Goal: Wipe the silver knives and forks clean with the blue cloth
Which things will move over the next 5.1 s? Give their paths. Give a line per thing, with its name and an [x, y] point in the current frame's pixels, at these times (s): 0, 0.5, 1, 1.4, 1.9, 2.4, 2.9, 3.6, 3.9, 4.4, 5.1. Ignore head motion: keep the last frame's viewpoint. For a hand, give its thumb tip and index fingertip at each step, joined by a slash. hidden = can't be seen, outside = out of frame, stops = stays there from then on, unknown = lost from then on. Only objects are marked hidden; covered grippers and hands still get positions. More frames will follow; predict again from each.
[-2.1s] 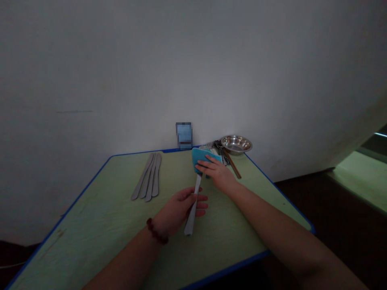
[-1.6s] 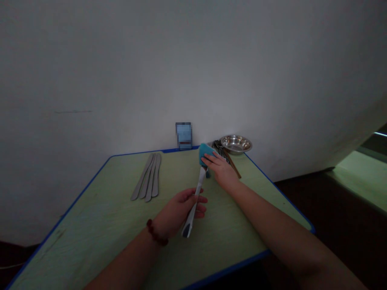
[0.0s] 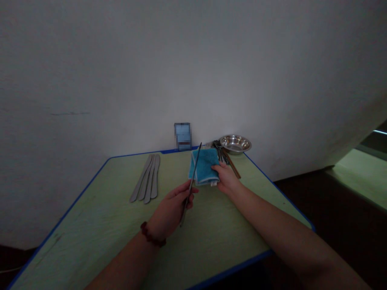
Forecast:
blue cloth: [204, 166] [203, 168] [196, 167] [196, 170] [202, 166] [207, 160] [212, 157] [218, 154] [221, 152] [221, 151] [199, 166]
silver table knife: [192, 181] [194, 180] [195, 179] [197, 182] [200, 186] [203, 185] [203, 186] [205, 187] [205, 187] [196, 180] [194, 178]
left hand: [193, 192]/[196, 183] [197, 193]/[197, 189] [199, 193]/[197, 191] [201, 195]/[197, 195] [202, 197]/[199, 197] [203, 198]/[200, 198] [203, 201]/[200, 200] [203, 202]/[200, 202] [204, 203]/[200, 202] [198, 193]/[194, 193] [197, 190]/[194, 189]
right hand: [211, 168]/[210, 162] [213, 161]/[206, 161] [203, 169]/[200, 162] [199, 175]/[197, 171] [203, 168]/[201, 167] [208, 162]/[207, 161] [213, 157]/[212, 158] [218, 153]/[218, 154] [221, 152]/[222, 152] [221, 151]/[221, 151] [202, 168]/[199, 168]

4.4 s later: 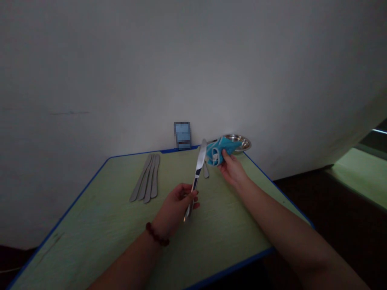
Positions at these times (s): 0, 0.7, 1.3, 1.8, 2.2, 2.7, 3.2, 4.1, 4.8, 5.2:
blue cloth: [221, 150] [199, 165] [201, 164] [209, 158] [207, 160] [202, 164] [203, 166] [202, 164] [196, 171] [198, 170]
silver table knife: [196, 179] [194, 176] [202, 175] [209, 171] [207, 169] [205, 163] [206, 166] [207, 163] [201, 158] [202, 157]
left hand: [198, 191]/[194, 192] [197, 188]/[194, 188] [203, 196]/[201, 192] [203, 204]/[205, 200] [205, 202]/[206, 200] [202, 199]/[203, 198] [200, 201]/[201, 202] [205, 201]/[205, 199] [204, 195]/[202, 195] [197, 188]/[191, 187]
right hand: [222, 150]/[221, 150] [202, 167]/[199, 167] [204, 166]/[203, 165] [211, 158]/[210, 158] [210, 159]/[209, 160] [204, 164]/[203, 165] [204, 166]/[203, 166] [205, 164]/[203, 165] [199, 172]/[196, 171] [200, 171]/[197, 170]

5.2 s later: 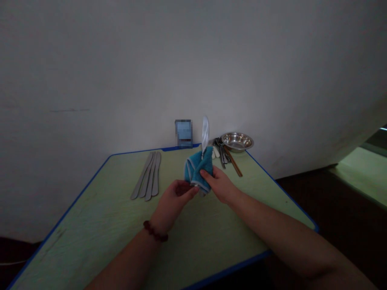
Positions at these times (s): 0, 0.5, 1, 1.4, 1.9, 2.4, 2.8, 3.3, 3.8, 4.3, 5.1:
blue cloth: [198, 169] [195, 176] [193, 183] [191, 185] [190, 186] [190, 189] [189, 189] [189, 188] [190, 190] [187, 183] [188, 197]
silver table knife: [203, 155] [193, 158] [179, 163] [176, 167] [174, 168] [166, 164] [160, 164] [156, 165] [155, 170] [152, 174] [167, 172]
left hand: [198, 188]/[191, 186] [184, 178]/[184, 175] [185, 179]/[187, 176] [188, 181]/[190, 179] [185, 181]/[186, 182] [179, 177]/[178, 179] [173, 175]/[173, 175] [166, 172]/[164, 174] [167, 173]/[163, 178] [167, 175]/[163, 182] [178, 178]/[176, 181]
right hand: [200, 171]/[198, 169] [195, 179]/[193, 176] [191, 189]/[191, 186] [192, 192]/[192, 191] [190, 193]/[190, 191] [190, 194]/[188, 191] [190, 194]/[186, 190] [190, 195]/[190, 191] [190, 198]/[190, 189] [193, 194]/[193, 182] [189, 200]/[188, 197]

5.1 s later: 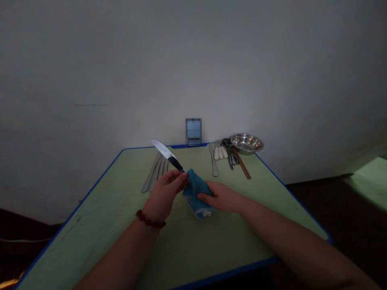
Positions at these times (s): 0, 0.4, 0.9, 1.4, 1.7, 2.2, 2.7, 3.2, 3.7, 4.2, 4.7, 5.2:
blue cloth: [197, 193] [197, 197] [198, 197] [198, 197] [200, 196] [211, 169] [211, 169] [213, 168] [218, 164] [221, 161] [218, 164] [217, 165]
silver table knife: [179, 168] [183, 168] [187, 172] [188, 172] [190, 173] [217, 161] [219, 159] [220, 159] [222, 163] [224, 167] [220, 173] [219, 176]
left hand: [190, 174]/[187, 177] [193, 177]/[192, 180] [195, 181]/[195, 185] [194, 179]/[195, 183] [197, 182]/[196, 186] [199, 178]/[196, 180] [215, 193]/[214, 193] [217, 198]/[213, 194] [216, 199]/[211, 201] [216, 200]/[212, 203] [218, 195]/[216, 194] [218, 198]/[215, 196]
right hand: [199, 197]/[197, 194] [198, 196]/[195, 196] [197, 194]/[195, 196] [197, 194]/[196, 196] [198, 193]/[196, 195] [214, 165]/[211, 170] [216, 165]/[211, 169] [217, 163]/[213, 167] [222, 159]/[219, 164] [226, 156]/[223, 160] [222, 161]/[219, 165] [221, 161]/[219, 166]

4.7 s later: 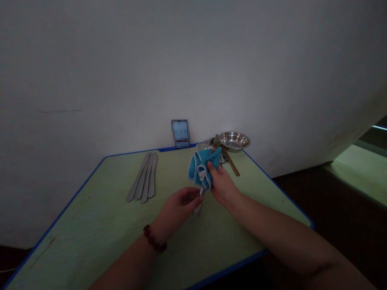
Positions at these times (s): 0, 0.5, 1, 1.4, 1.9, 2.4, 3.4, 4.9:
blue cloth: [203, 166] [203, 167] [207, 162] [211, 159] [216, 155] [221, 151] [241, 144] [243, 143]
silver table knife: [206, 175] [205, 178] [205, 181] [207, 182] [209, 182] [211, 183] [203, 179] [202, 159]
left hand: [204, 198]/[203, 196] [204, 200]/[202, 199] [203, 203]/[203, 204] [203, 205]/[202, 206] [203, 208]/[201, 208] [204, 210]/[202, 210] [202, 202]/[200, 201] [204, 162]/[204, 162]
right hand: [207, 162]/[205, 167] [206, 162]/[205, 168] [210, 157]/[208, 161] [214, 153]/[214, 156] [218, 150]/[217, 153] [223, 148]/[221, 149] [245, 141]/[243, 141] [248, 141]/[246, 140]

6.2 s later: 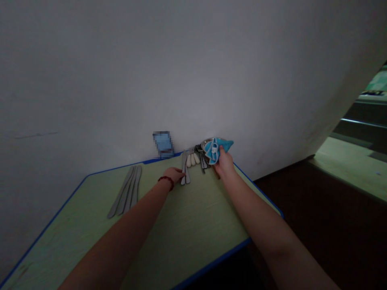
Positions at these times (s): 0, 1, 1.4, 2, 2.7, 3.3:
blue cloth: [216, 149] [215, 150] [214, 151] [211, 156] [207, 158] [206, 160]
left hand: [185, 173]/[183, 175] [183, 174]/[182, 173] [176, 177]/[177, 179] [143, 183]/[146, 184] [113, 198]/[112, 195] [112, 205]/[114, 206]
right hand: [220, 147]/[218, 146] [219, 147]/[217, 147] [217, 149]/[215, 148] [214, 152]/[211, 152] [210, 154]/[208, 155] [210, 156]/[207, 155]

